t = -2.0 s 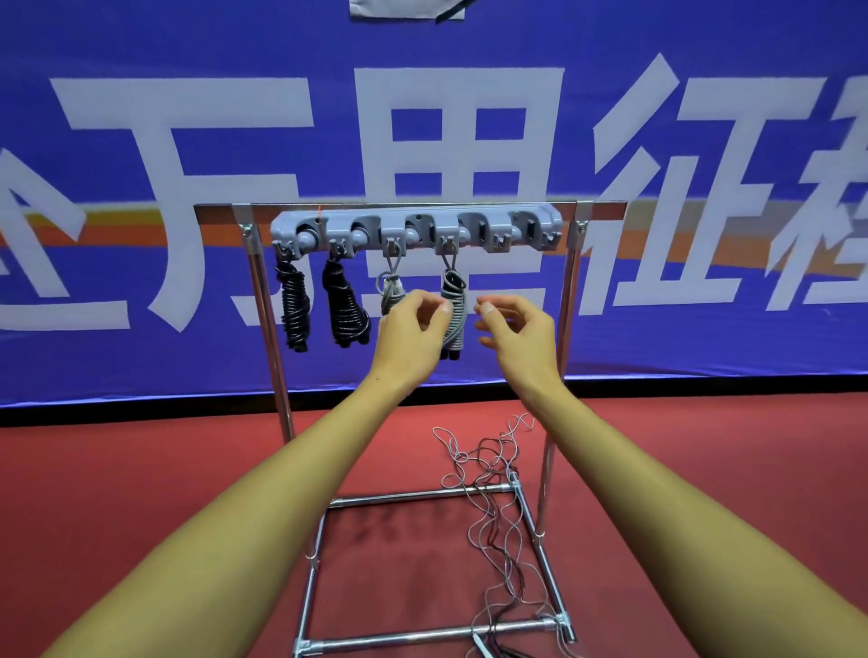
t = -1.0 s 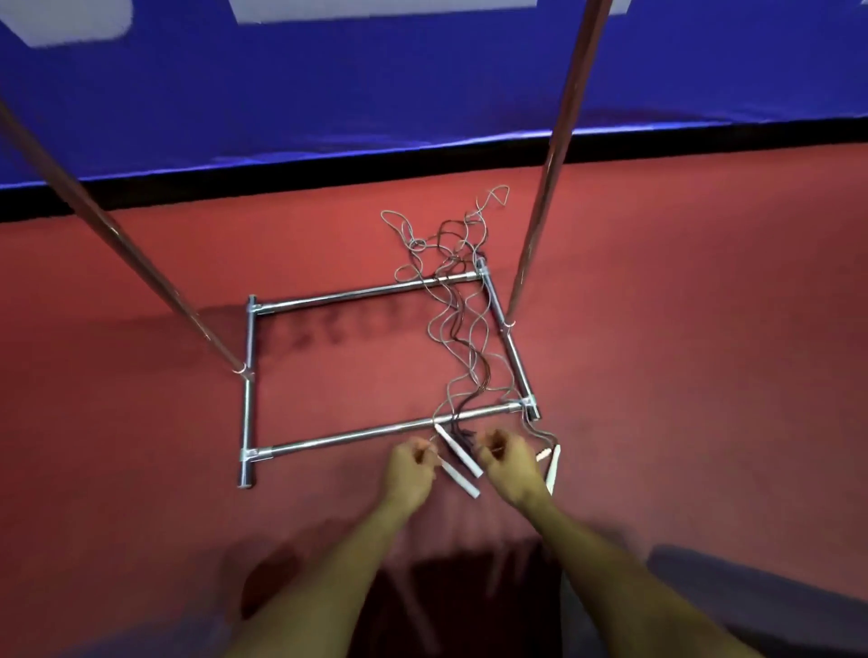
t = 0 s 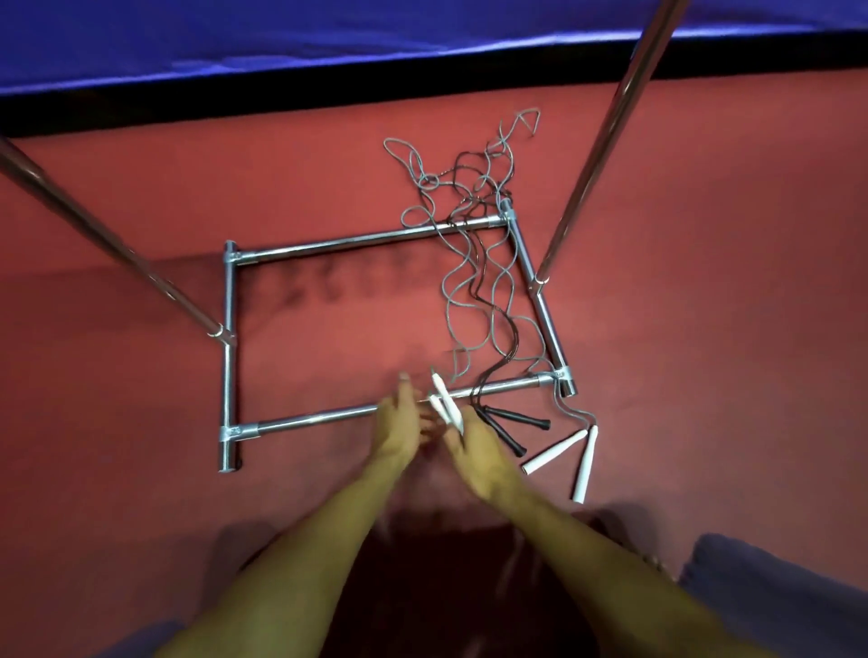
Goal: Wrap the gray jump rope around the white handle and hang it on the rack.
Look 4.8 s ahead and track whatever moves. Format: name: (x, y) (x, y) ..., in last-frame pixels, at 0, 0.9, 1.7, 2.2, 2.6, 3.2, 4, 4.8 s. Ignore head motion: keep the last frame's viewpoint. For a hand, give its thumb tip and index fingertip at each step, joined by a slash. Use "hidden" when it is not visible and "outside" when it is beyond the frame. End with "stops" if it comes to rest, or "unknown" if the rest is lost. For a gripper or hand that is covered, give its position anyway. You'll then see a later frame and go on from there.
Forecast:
left hand: (406, 372)/(430, 400) (25, 345)/outside (237, 260)/(210, 328) (163, 417)/(129, 452) (71, 234)/(53, 308) (267, 328)/(170, 393) (150, 239)/(91, 328) (82, 375)/(35, 460)
right hand: (451, 430)/(450, 422) outside/(697, 90) (140, 326)/(167, 352) (580, 92)/(577, 192) (706, 22)/(611, 148) (466, 162)/(474, 257) (448, 231)/(469, 108) (698, 22)/(687, 135)

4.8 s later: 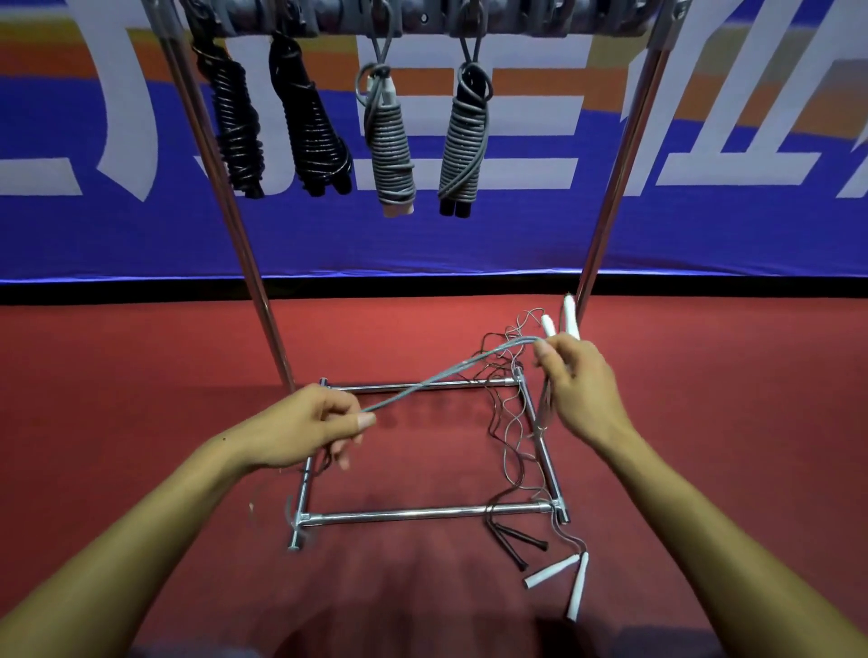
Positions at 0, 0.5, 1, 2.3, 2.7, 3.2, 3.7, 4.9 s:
gray jump rope with white handles: (560, 331) (445, 390) (554, 335) (503, 384) (486, 398) (446, 409) (444, 368) (440, 392)
left hand: (371, 418)/(352, 441) (433, 421)/(408, 446) (386, 402)/(365, 427) (325, 374)/(302, 406) (385, 385)/(364, 401) (411, 382)/(419, 378) (393, 351)/(399, 346) (416, 381)/(427, 378)
right hand: (540, 343)/(541, 369) (422, 447)/(420, 413) (537, 352)/(539, 376) (505, 402)/(491, 364) (489, 415)/(471, 387) (449, 426)/(435, 407) (472, 388)/(471, 358) (463, 399)/(459, 388)

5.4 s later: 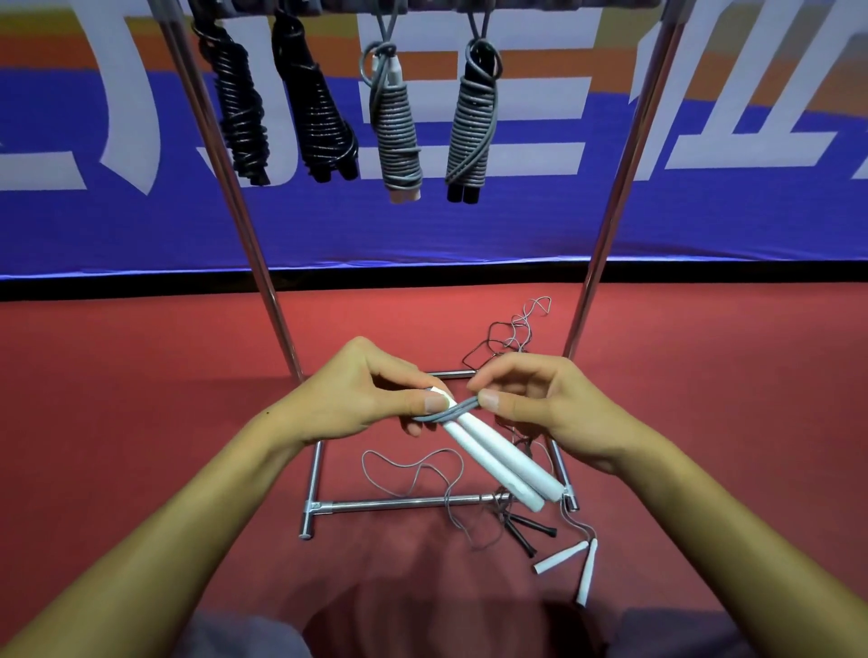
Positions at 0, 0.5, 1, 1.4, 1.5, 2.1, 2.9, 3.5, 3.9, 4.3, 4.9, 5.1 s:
gray jump rope with white handles: (488, 450) (491, 369) (503, 369) (502, 368) (499, 369) (488, 351) (463, 382) (484, 461) (469, 449) (480, 477) (494, 453) (498, 444)
left hand: (437, 400)/(447, 394) (428, 347)/(441, 352) (451, 356)/(463, 349) (454, 370)/(457, 339) (452, 375)/(460, 337) (443, 367)/(453, 344) (440, 386)/(443, 397) (447, 441)/(459, 442) (445, 435)/(440, 448) (427, 450)/(447, 445) (435, 431)/(455, 421) (434, 421)/(458, 407)
right hand: (482, 400)/(475, 391) (461, 387)/(449, 351) (486, 351)/(465, 356) (487, 352)/(462, 357) (484, 353)/(462, 367) (469, 353)/(450, 373) (462, 402)/(465, 405) (468, 440)/(478, 426) (458, 443)/(478, 421) (468, 441)/(467, 427) (475, 417)/(470, 407) (480, 409)/(471, 410)

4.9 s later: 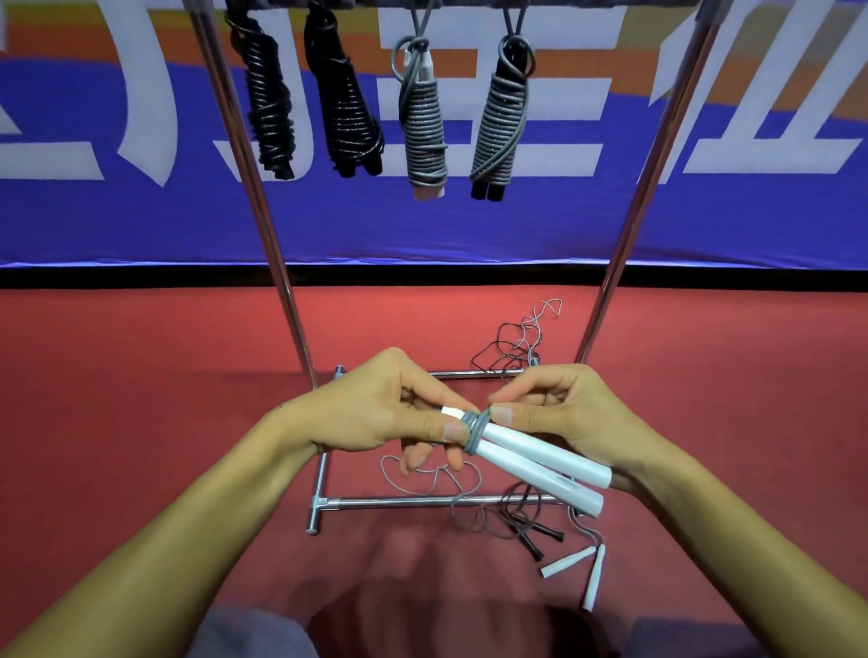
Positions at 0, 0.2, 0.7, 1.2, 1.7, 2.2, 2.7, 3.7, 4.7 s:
gray jump rope with white handles: (518, 456) (523, 447) (504, 357) (519, 356) (502, 351) (482, 363) (472, 400) (512, 476) (498, 368)
left hand: (459, 431)/(477, 422) (457, 421)/(481, 408) (454, 361)/(468, 338) (474, 375)/(487, 342) (460, 369)/(475, 352) (449, 376)/(464, 364) (444, 401)/(462, 402) (463, 457)/(466, 433) (451, 371)/(449, 356)
right hand: (499, 418)/(494, 408) (505, 411)/(495, 411) (484, 393)/(487, 384) (495, 370)/(484, 408) (489, 372)/(471, 404) (490, 414)/(498, 402) (479, 415)/(482, 407) (489, 436)/(496, 435) (488, 401)/(468, 370)

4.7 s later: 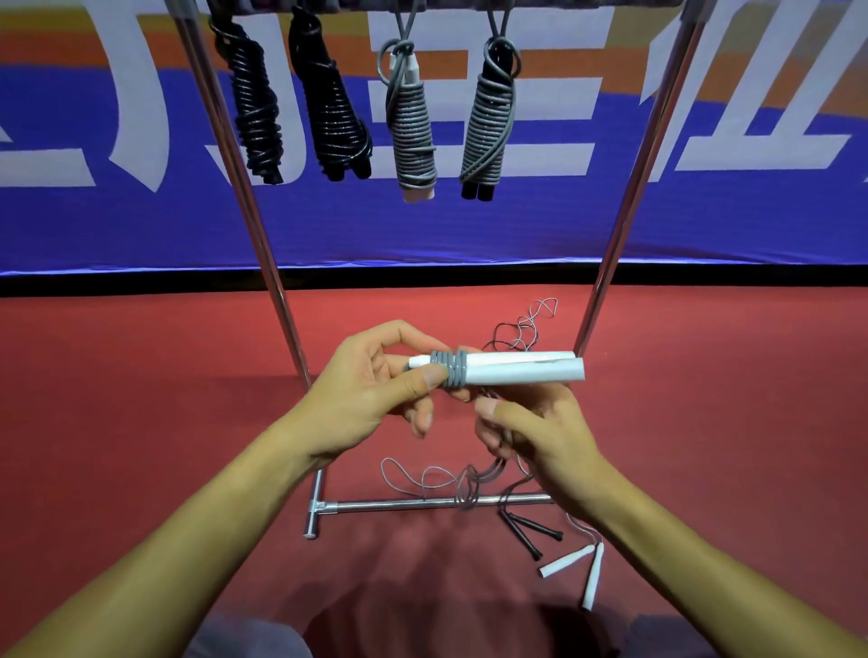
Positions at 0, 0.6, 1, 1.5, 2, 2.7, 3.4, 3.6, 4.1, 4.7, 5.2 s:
gray jump rope with white handles: (488, 369) (498, 367) (488, 363) (463, 348) (471, 389) (476, 453) (496, 459) (505, 454) (496, 383) (492, 377) (489, 374)
left hand: (441, 373)/(439, 358) (455, 392)/(466, 344) (453, 386)/(468, 355) (425, 368)/(438, 336) (439, 395)/(459, 388) (443, 444)/(464, 438) (450, 448)/(455, 427) (452, 445)/(460, 421) (446, 392)/(451, 367) (454, 394)/(460, 359) (459, 399)/(471, 356)
right hand: (479, 402)/(459, 372) (480, 382)/(478, 416) (476, 384)/(474, 415) (468, 414)/(453, 420) (482, 422)/(501, 413) (477, 443)/(484, 428) (487, 425)/(491, 422) (493, 416)/(499, 421) (488, 401)/(471, 382) (480, 378)/(495, 414) (483, 376)/(486, 420)

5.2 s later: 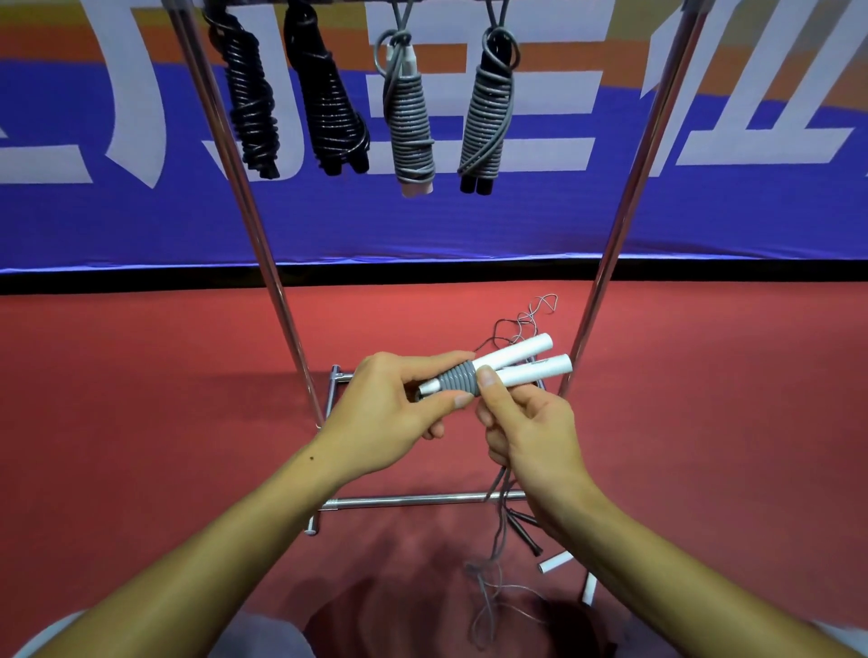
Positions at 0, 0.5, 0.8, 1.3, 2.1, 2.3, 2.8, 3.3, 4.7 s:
gray jump rope with white handles: (488, 370) (465, 353) (471, 362) (462, 411) (476, 453) (491, 468) (498, 476) (492, 427) (479, 366)
left hand: (459, 395)/(470, 352) (433, 373)/(442, 332) (444, 378)/(454, 336) (441, 422)/(458, 387) (448, 455)/(474, 424) (457, 467)/(488, 436) (455, 468)/(464, 441) (441, 430)/(448, 399) (450, 390)/(466, 349)
right hand: (483, 372)/(486, 416) (482, 397)/(471, 410) (474, 403)/(474, 424) (479, 426)/(489, 418) (480, 451)/(500, 426) (491, 461)/(510, 440) (486, 446)/(500, 436) (481, 395)/(496, 408) (474, 383)/(466, 406)

